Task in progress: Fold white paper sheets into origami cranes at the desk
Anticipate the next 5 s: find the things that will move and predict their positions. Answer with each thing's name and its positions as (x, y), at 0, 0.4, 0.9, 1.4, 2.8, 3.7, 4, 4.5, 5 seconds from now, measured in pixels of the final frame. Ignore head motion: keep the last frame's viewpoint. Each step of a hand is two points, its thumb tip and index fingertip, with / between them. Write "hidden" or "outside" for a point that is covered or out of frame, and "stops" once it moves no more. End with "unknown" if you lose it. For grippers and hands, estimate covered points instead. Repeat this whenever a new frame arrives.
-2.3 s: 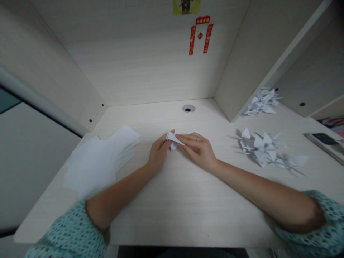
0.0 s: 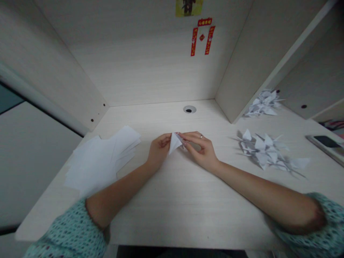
left hand: (176, 140)/(178, 134) (181, 146)/(183, 137) (182, 148)/(184, 139) (176, 147)/(180, 135) (177, 144)/(177, 129) (183, 148)/(183, 141) (183, 149)/(184, 144) (186, 154)/(182, 135) (180, 141)/(180, 139)

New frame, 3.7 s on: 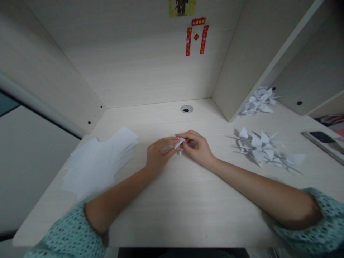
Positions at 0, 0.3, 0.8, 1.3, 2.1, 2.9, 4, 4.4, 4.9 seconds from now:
partly folded white origami paper: (179, 144) (179, 145) (179, 143) (175, 144) (173, 140) (175, 140) (179, 142) stops
left hand: (181, 148)/(180, 141) (181, 149)/(181, 144) (184, 154)/(179, 135) (177, 141)/(177, 139) (176, 141)/(174, 136) (175, 141)/(177, 140) (176, 144)/(178, 140) (177, 147)/(178, 142) (175, 143)/(178, 142)
right hand: (183, 143)/(175, 137) (183, 143)/(175, 137) (182, 142)/(176, 137) (179, 143)/(177, 137) (177, 144)/(176, 140) (177, 143)/(178, 141) (179, 143)/(179, 142) stops

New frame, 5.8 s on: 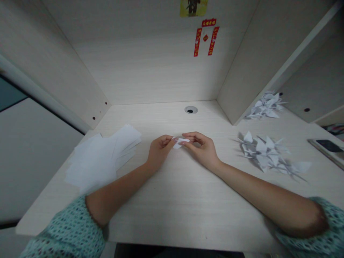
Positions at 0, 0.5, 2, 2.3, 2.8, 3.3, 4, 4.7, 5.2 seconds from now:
partly folded white origami paper: (179, 142) (180, 139) (183, 145) (184, 146) (184, 146) (183, 147) (181, 144) (183, 143) (183, 139)
left hand: (178, 140)/(178, 143) (179, 141)/(178, 140) (183, 148)/(183, 147) (184, 149)/(183, 147) (184, 147)/(183, 146) (182, 146)/(183, 149) (180, 143)/(178, 147) (184, 146)/(183, 147) (183, 146)/(181, 149)

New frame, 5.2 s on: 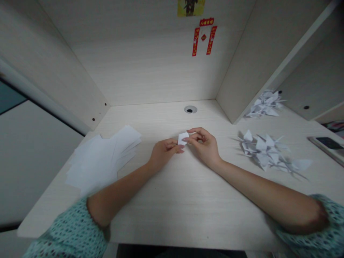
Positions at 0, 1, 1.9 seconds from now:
left hand: (183, 146)/(181, 149) (177, 138)/(179, 142) (181, 143)/(180, 139)

